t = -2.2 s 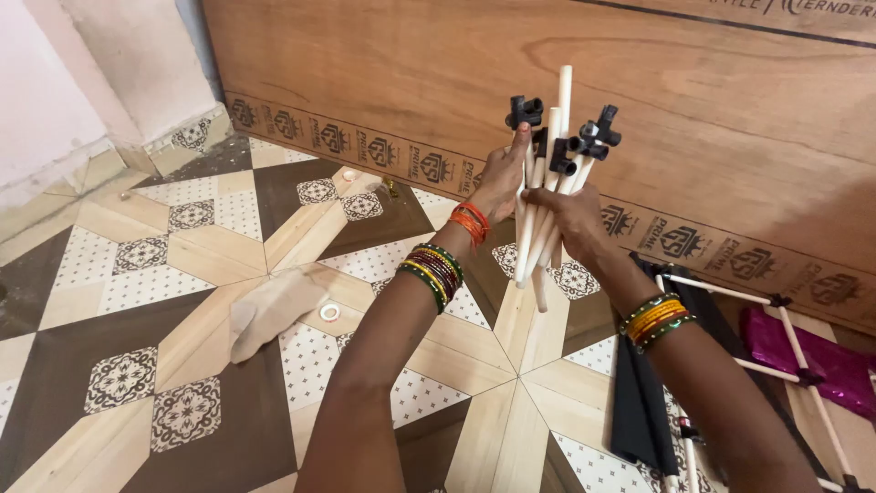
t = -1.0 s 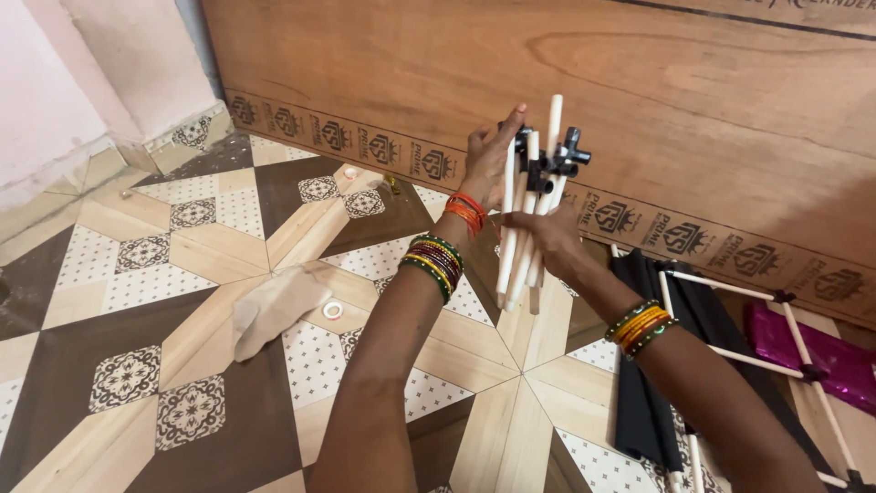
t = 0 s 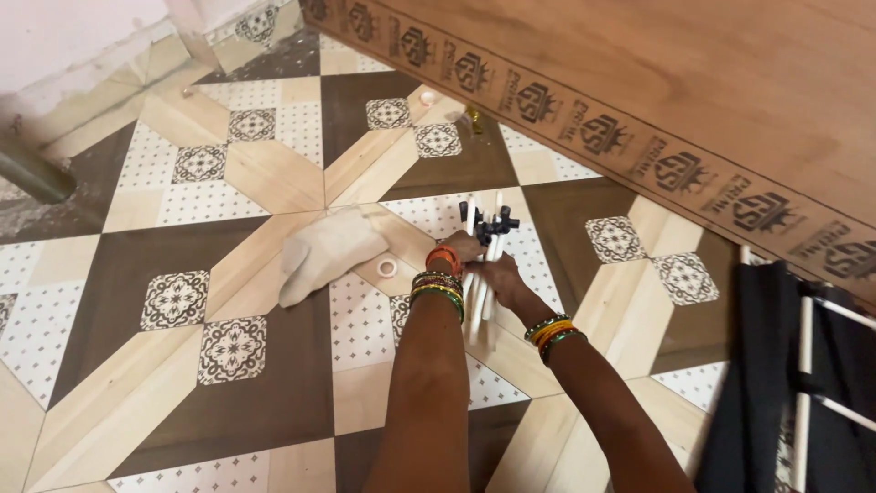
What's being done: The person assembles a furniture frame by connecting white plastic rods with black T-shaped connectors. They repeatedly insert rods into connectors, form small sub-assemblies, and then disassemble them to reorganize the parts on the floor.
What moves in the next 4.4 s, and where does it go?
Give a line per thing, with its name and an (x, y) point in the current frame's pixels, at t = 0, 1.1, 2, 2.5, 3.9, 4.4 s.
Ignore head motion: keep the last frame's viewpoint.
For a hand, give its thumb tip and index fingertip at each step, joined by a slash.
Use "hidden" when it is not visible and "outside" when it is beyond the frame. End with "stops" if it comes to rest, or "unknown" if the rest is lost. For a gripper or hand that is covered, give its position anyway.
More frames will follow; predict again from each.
bundle of white rods with black connectors: (482, 263) (471, 258) (499, 282) (494, 271) stops
white rod frame with black connectors: (838, 404) (838, 404) (838, 404) (869, 426) (757, 181) (820, 217)
left hand: (486, 253)/(474, 254) (453, 249)/(446, 247) (476, 231)/(463, 229) (531, 237)/(511, 227) outside outside/(770, 82)
right hand: (467, 265)/(472, 264) (486, 269)/(499, 274) (569, 330)/(579, 326) (796, 425)/(791, 416) (660, 251)/(712, 211) (801, 203)/(810, 196)

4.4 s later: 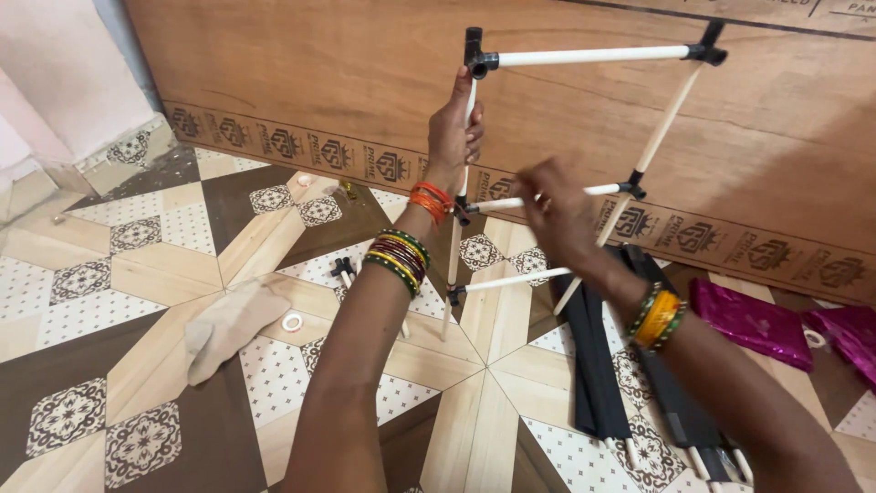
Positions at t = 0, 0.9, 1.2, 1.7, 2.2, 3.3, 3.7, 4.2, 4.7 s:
white rod frame with black connectors: (550, 199) (524, 223) (532, 236) (558, 258) (557, 260) (555, 256) (557, 257) (564, 273) (568, 270)
left hand: (462, 75)/(474, 124) (486, 66)/(471, 66) (483, 59)/(484, 78) (493, 60)/(498, 83) (501, 53)/(504, 70) (496, 55)/(499, 76) (497, 58)/(500, 73) (502, 51)/(504, 78) (475, 46)/(484, 76)
right hand: (516, 187)/(520, 182) (510, 84)/(517, 74) (507, 87)/(527, 92) (520, 106)/(529, 95) (523, 101)/(550, 106) (518, 101)/(537, 93) (519, 104)/(535, 97) (522, 104)/(548, 88) (532, 113)/(549, 87)

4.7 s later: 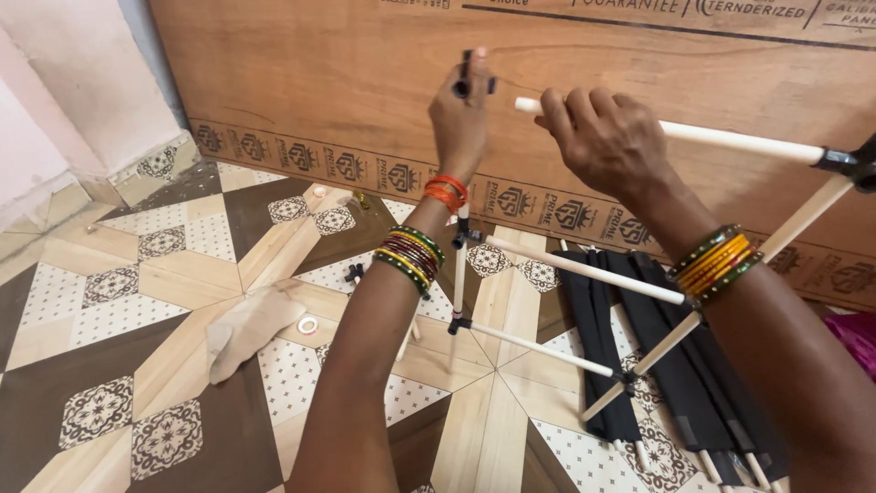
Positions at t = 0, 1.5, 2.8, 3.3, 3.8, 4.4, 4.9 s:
white rod frame with black connectors: (578, 268) (576, 248) (560, 246) (544, 222) (550, 227) (545, 195) (545, 210)
left hand: (488, 59)/(496, 87) (491, 149)/(480, 152) (461, 131)/(454, 138) (444, 168)/(441, 181) (429, 152)/(424, 157) (429, 129)/(425, 136) (430, 137)/(428, 148)
right hand: (541, 119)/(557, 96) (712, 136)/(761, 121) (699, 141)/(694, 182) (665, 96)/(667, 137) (662, 85)/(661, 129) (676, 71)/(671, 117) (669, 76)/(667, 116)

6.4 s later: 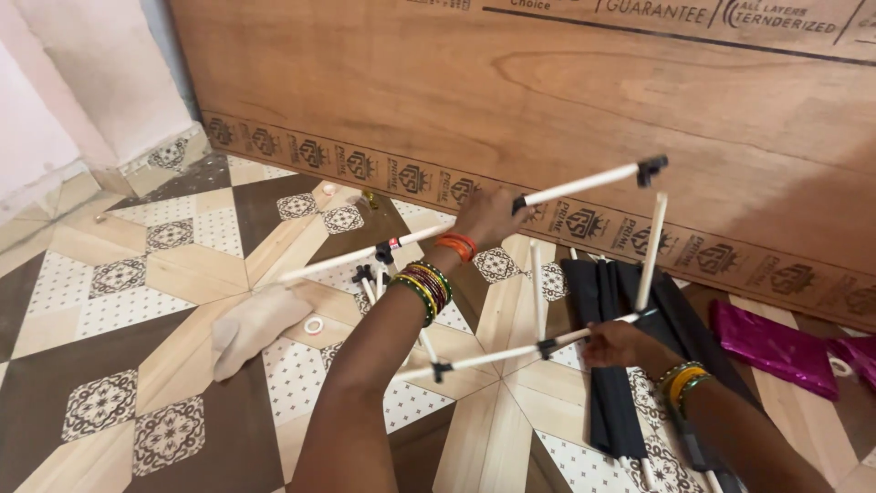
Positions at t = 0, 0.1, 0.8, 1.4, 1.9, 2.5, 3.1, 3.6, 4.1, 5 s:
white rod frame with black connectors: (537, 285) (531, 286) (522, 307) (538, 373) stops
small bunch of white rods with black connectors: hidden hidden hidden hidden hidden hidden (481, 191) (468, 175) (407, 157) (441, 231)
left hand: (531, 210)/(520, 208) (532, 219)/(521, 214) (537, 251)/(533, 219) (543, 258)/(533, 240) (547, 245)/(545, 219) (547, 211)/(530, 203) (455, 79)/(465, 98) (433, 96)/(460, 142) (353, 85)/(383, 121) (458, 210)/(461, 215)
right hand: (585, 321)/(584, 336) (582, 323)/(578, 335) (544, 242)/(536, 230) (554, 255)/(559, 253) (566, 243)/(562, 220) (590, 209)/(585, 194) (521, 255)/(498, 265) (503, 231)/(506, 249) (471, 250)/(496, 277) (475, 167)/(486, 156)

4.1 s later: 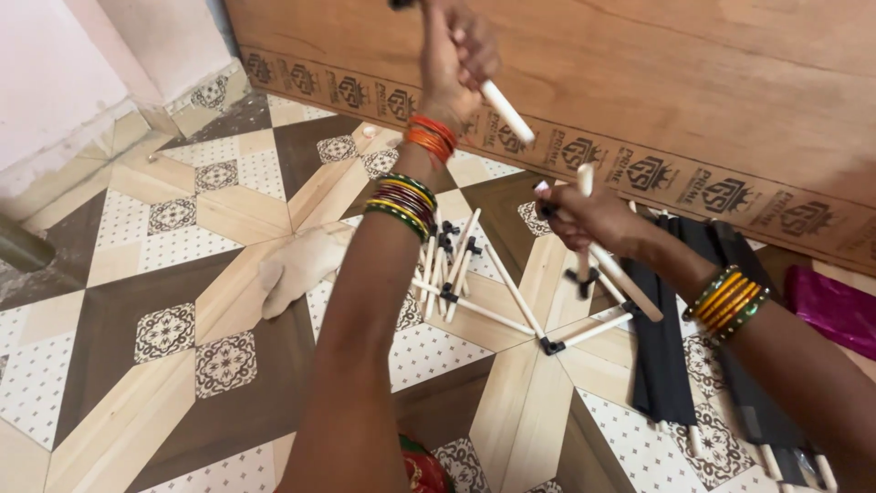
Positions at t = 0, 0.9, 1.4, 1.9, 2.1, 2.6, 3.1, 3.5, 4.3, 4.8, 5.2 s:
small bunch of white rods with black connectors: (479, 79) (503, 171) (497, 188) (478, 176) (502, 182) (481, 162) (536, 135) (558, 110) (559, 112) (574, 117) (621, 119)
two white rods joined by a black connector: (449, 294) (449, 294) (449, 294) (449, 294) (459, 294) (463, 248) (570, 101) (609, 76) (646, 93) (643, 95) (676, 101)
single white rod: hidden hidden hidden hidden hidden hidden (637, 117) (692, 145) (694, 166) (696, 182) (688, 184)
left hand: outside/(456, 35) (524, 147)/(526, 154) (502, 170)/(501, 173) (500, 156)/(498, 159) (532, 166)/(523, 164) (512, 148)/(500, 150) (569, 122)/(570, 114) (591, 92)/(601, 84) (598, 104)/(606, 107) (625, 117)/(621, 129) (658, 137)/(650, 99)
right hand: (541, 190)/(565, 221) (555, 95)/(567, 83) (461, 221)/(450, 166) (531, 300)/(529, 283) (502, 322)/(498, 302) (488, 279)/(493, 276) (543, 168)/(553, 173) (669, 101)/(689, 95) (666, 118)/(645, 132) (672, 113)/(640, 121) (758, 48)/(728, 61)

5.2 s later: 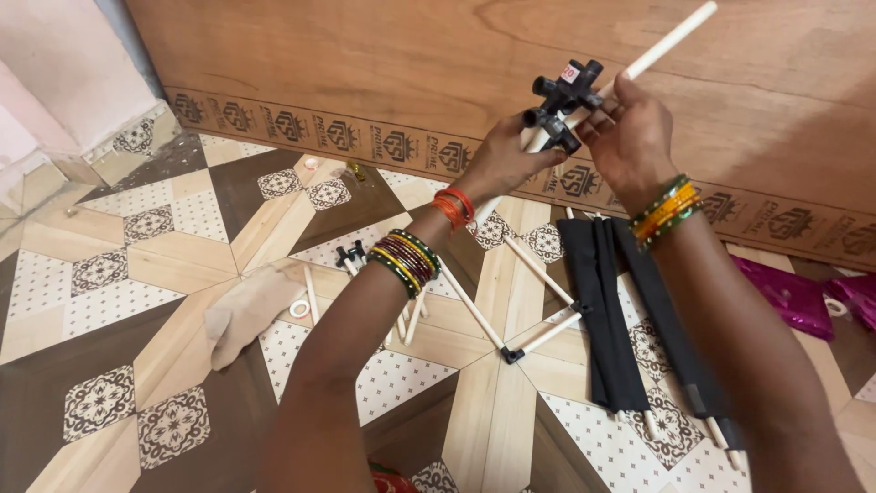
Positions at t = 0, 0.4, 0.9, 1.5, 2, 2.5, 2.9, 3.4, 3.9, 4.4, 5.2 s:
white rod frame with black connectors: (547, 336) (547, 336) (547, 336) (547, 336) (547, 336) (547, 336) (547, 336) (547, 336) (548, 339) (608, 293) (634, 187)
small bunch of white rods with black connectors: (531, 144) (546, 152) (493, 141) (490, 143) (473, 155) (476, 161) (442, 162) (439, 215) (432, 220) (440, 211) (475, 201)
two white rods joined by a black connector: (561, 130) (573, 147) (534, 129) (531, 125) (519, 143) (523, 155) (476, 139) (462, 207) (455, 205) (468, 196) (507, 180)
single white rod: (597, 196) (592, 198) (602, 205) (599, 195) (600, 229) (604, 254) (646, 266) (577, 364) (563, 396) (667, 342) (770, 212)
left hand: (565, 157)/(553, 124) (576, 176)/(568, 167) (531, 147)/(528, 156) (535, 138)/(521, 155) (522, 150)/(516, 153) (519, 163)/(513, 165) (479, 150)/(472, 160) (464, 224)/(459, 219) (463, 218)/(457, 222) (474, 210)/(468, 213) (502, 189)/(503, 185)
right hand: (631, 76)/(610, 88) (693, 62)/(660, 71) (554, 152)/(543, 173) (556, 148)/(560, 152) (546, 172)/(544, 185) (546, 197)/(545, 208) (558, 275)/(554, 259) (519, 347)/(524, 337) (501, 372)/(504, 363) (603, 343)/(597, 332) (706, 268)/(669, 249)

